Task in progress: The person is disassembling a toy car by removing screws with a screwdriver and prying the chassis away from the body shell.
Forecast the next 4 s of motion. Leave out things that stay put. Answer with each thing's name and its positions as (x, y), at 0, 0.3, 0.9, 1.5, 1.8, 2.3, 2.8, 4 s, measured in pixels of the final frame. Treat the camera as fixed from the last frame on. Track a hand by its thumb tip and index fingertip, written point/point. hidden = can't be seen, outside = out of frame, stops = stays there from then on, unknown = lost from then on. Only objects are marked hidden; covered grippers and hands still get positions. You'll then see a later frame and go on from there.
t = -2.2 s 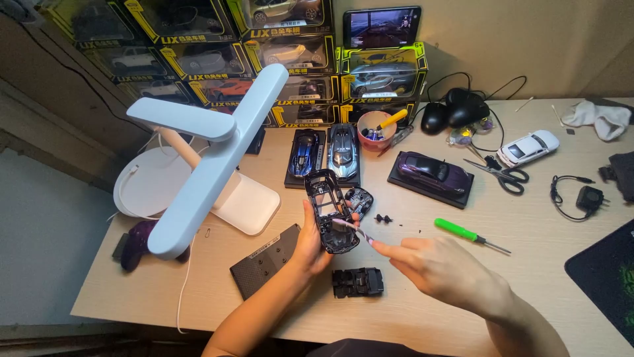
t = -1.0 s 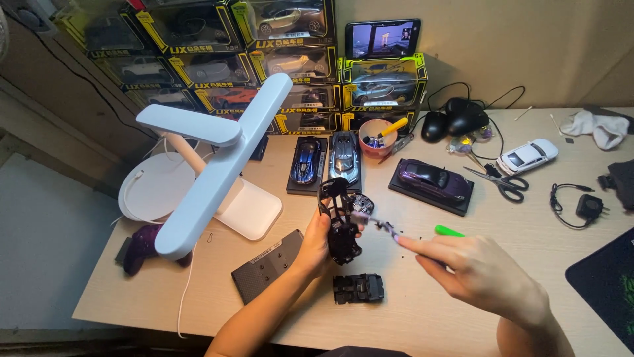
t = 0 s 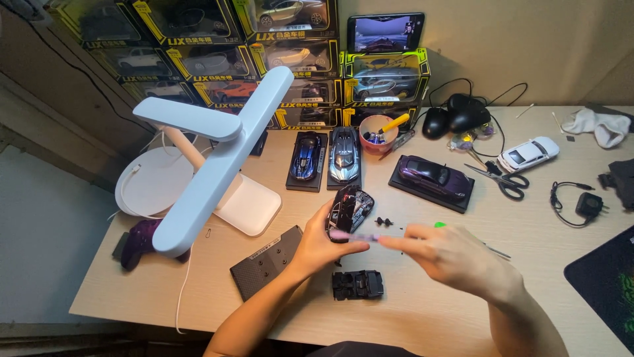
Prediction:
black toy car body shell: (344, 213) (346, 214) (349, 213) (349, 212) (324, 205) (337, 202) (317, 205) (318, 208)
purple and black toothbrush: (374, 238) (380, 233) (380, 231) (446, 201) (481, 235) (504, 289) (512, 280) (512, 280)
left hand: (369, 247)/(349, 194) (364, 238)/(350, 204) (343, 227)/(325, 192) (349, 223)/(325, 189) (329, 205)/(330, 201) (348, 212)/(326, 189) (327, 213)/(303, 198) (332, 217)/(305, 196)
right hand: (407, 249)/(378, 238) (408, 243)/(383, 229) (406, 245)/(383, 226) (467, 225)/(450, 197) (488, 244)/(482, 236) (508, 306)/(506, 291) (456, 285)/(465, 273) (376, 300)/(363, 279)

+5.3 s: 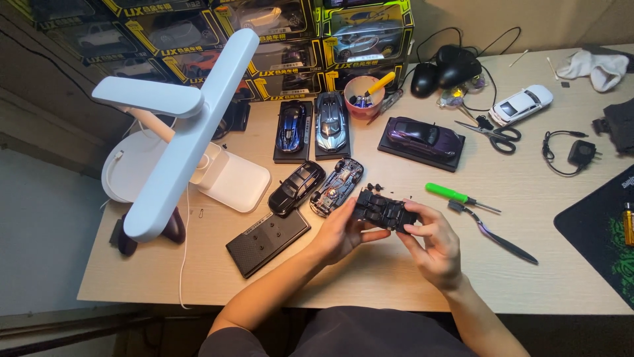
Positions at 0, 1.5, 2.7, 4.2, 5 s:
black toy car interior with seats: (384, 212) (407, 206) (402, 132) (375, 159) (377, 159)
toy car chassis with wheels and wiring: (336, 185) (348, 181) (359, 162) (368, 170) (371, 170)
left hand: (356, 200)/(378, 195) (354, 203)/(335, 165) (357, 138)/(380, 145) (368, 155)/(376, 138) (380, 169)/(379, 140)
right hand: (398, 233)/(405, 230) (423, 223)/(430, 211) (432, 123)/(428, 115) (380, 143)/(383, 138) (385, 144)/(390, 130)

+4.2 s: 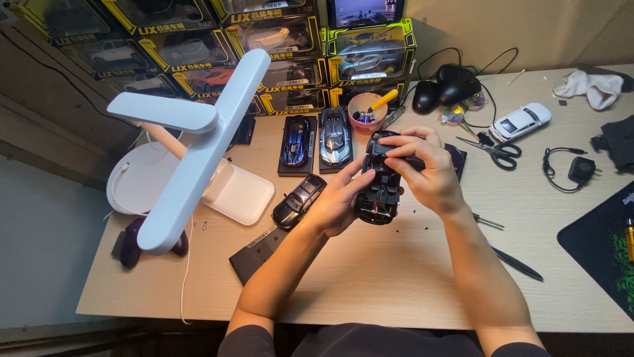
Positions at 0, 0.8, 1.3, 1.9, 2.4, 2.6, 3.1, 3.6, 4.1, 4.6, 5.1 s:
black toy car interior with seats: (382, 174) (384, 174) (384, 173) (384, 174) (383, 173) (385, 172) (384, 171) (382, 168) (373, 163) stops
left hand: (375, 170)/(383, 153) (387, 183)/(386, 155) (392, 191)/(385, 155) (364, 161)/(383, 153) (385, 188)/(382, 155) (387, 184)/(388, 152) (386, 184)/(386, 155) (382, 177)/(382, 153) (366, 166)/(365, 150) (373, 171)/(372, 153) (359, 158)/(370, 151)
right hand: (387, 159)/(389, 154) (391, 159)/(397, 146) (395, 156)/(396, 149) (397, 158)/(398, 152) (395, 165)/(397, 158) (400, 155)/(403, 147) (399, 150)/(398, 143) (405, 154)/(410, 121) (380, 177)/(373, 143) (383, 177)/(376, 142) (388, 159)/(377, 144)

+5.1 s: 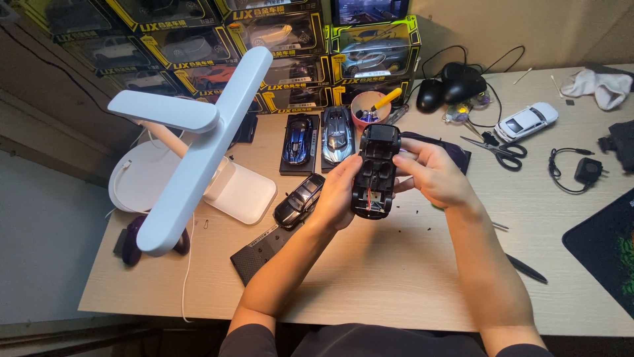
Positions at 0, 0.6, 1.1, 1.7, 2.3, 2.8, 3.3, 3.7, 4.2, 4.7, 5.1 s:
black toy car body shell: (299, 201) (299, 201) (299, 201) (299, 201) (299, 201) (299, 201) (299, 201) (299, 201) (300, 205) (360, 217) hidden
black toy car interior with seats: (376, 165) (374, 165) (377, 168) (371, 171) (373, 162) (373, 160) (373, 160) (326, 130) (316, 132) (313, 139) (363, 189)
toy car chassis with wheels and wiring: (374, 178) (373, 179) (376, 181) (370, 183) (374, 176) (374, 175) (374, 174) (330, 145) (318, 145) (312, 152) (359, 197)
left hand: (362, 157)/(373, 150) (359, 160)/(370, 153) (369, 158)/(378, 158) (365, 161)/(367, 165) (378, 170)/(376, 155) (373, 170)/(374, 155) (373, 169)/(373, 154) (320, 134)/(321, 124) (297, 121)/(315, 120) (282, 121)/(322, 128) (347, 144)/(394, 176)
right hand: (392, 159)/(380, 143) (390, 154)/(383, 135) (385, 158)/(386, 141) (378, 160)/(376, 144) (374, 171)/(373, 143) (375, 169)/(366, 158) (375, 167)/(367, 154) (372, 168)/(364, 168) (302, 209)/(303, 196) (394, 221)/(366, 195) (418, 199)/(409, 160)

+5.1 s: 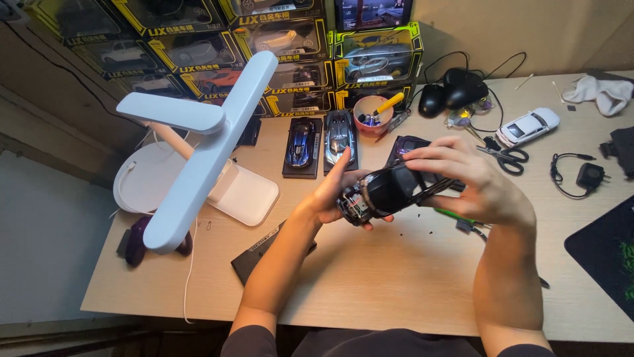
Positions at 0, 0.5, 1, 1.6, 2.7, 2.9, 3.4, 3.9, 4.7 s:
black toy car body shell: (406, 185) (384, 193) (390, 183) (401, 175) (352, 198) (350, 199) (360, 207) (349, 200) (350, 202)
toy car chassis with wheels and wiring: (361, 199) (381, 211) (387, 198) (389, 192) (349, 205) (350, 206) (362, 213) (352, 205) (355, 206)
tiny black screw: hidden hidden hidden hidden (398, 208) (397, 208) (382, 184) (366, 208) (367, 209)
left hand: (350, 147)/(396, 179) (338, 144)/(401, 189) (370, 170)/(395, 185) (354, 159)/(388, 171) (334, 194)/(361, 197) (333, 194)/(362, 199) (346, 201)/(376, 210) (332, 193)/(368, 202) (339, 196)/(372, 205)
right hand: (419, 202)/(410, 163) (398, 212)/(382, 183) (406, 211)/(386, 161) (397, 194)/(404, 154) (399, 210)/(400, 210) (399, 210)/(403, 210) (384, 183)/(383, 180) (365, 204)/(368, 206) (368, 206)/(374, 214)

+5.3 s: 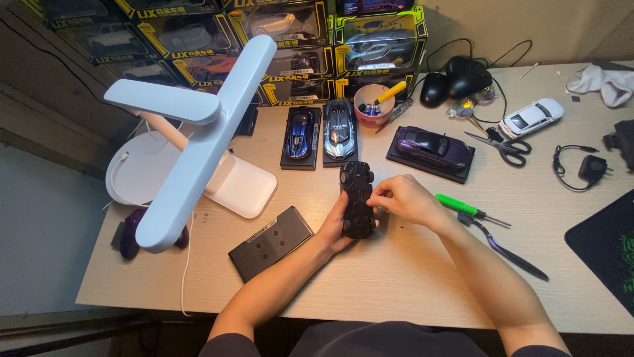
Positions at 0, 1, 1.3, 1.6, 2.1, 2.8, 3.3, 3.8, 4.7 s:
black toy car body shell: (358, 200) (353, 198) (353, 198) (353, 198) (352, 198) (347, 194) (346, 193) (354, 197) (360, 202)
toy car chassis with wheels and wiring: (358, 200) (353, 198) (353, 198) (353, 198) (352, 198) (347, 194) (346, 193) (354, 197) (360, 202)
tiny black screw: (420, 208) (420, 208) (420, 208) (420, 208) (420, 208) (420, 208) (419, 207) (370, 199) (352, 205)
left hand: (345, 190)/(365, 192) (331, 187)/(370, 192) (331, 185)/(370, 192) (332, 186)/(369, 192) (333, 185)/(369, 192) (324, 182)/(359, 187) (319, 180)/(358, 187) (334, 184)/(369, 194) (342, 190)/(375, 192)
right hand: (370, 203)/(375, 207) (364, 202)/(369, 196) (365, 200)/(368, 195) (367, 199)/(367, 196) (367, 198)/(367, 196) (399, 185)/(396, 182) (421, 206)/(423, 206) (374, 201)/(372, 200) (353, 205)/(358, 203)

